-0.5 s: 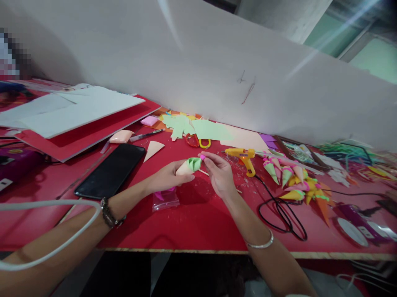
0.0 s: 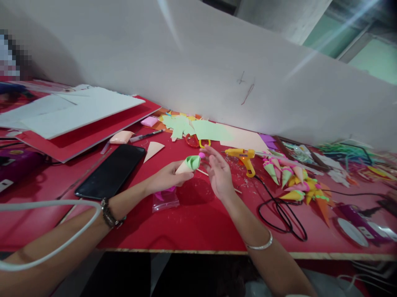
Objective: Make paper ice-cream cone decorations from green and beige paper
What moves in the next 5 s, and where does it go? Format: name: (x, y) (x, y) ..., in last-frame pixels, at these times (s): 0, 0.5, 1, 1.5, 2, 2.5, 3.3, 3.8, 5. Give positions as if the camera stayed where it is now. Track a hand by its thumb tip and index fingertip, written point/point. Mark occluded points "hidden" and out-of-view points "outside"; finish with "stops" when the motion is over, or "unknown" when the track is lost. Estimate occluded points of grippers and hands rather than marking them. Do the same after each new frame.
green and beige paper cone: (189, 165) (175, 159) (177, 160) (182, 161) (181, 161) (176, 157) (178, 158) (180, 159) (190, 167)
small pink clay ball: (202, 155) (181, 138) (181, 139) (176, 141) (175, 139) (170, 137) (173, 137) (174, 138) (194, 146)
stretchy pink clay piece: hidden (185, 163) (197, 162) (196, 165) (193, 164) (202, 156) (196, 161) (195, 162) hidden
left hand: (194, 174)/(192, 176) (178, 152)/(193, 154) (179, 151)/(196, 157) (183, 157)/(191, 164) (183, 157)/(194, 164) (177, 150)/(184, 160) (178, 152)/(186, 164) (179, 153)/(188, 166) (194, 165)/(191, 181)
right hand: (210, 156)/(207, 146) (192, 169)/(190, 161) (199, 163)/(198, 160) (199, 167)/(191, 161) (198, 166)/(192, 165) (210, 157)/(205, 154) (205, 159)/(201, 157) stops

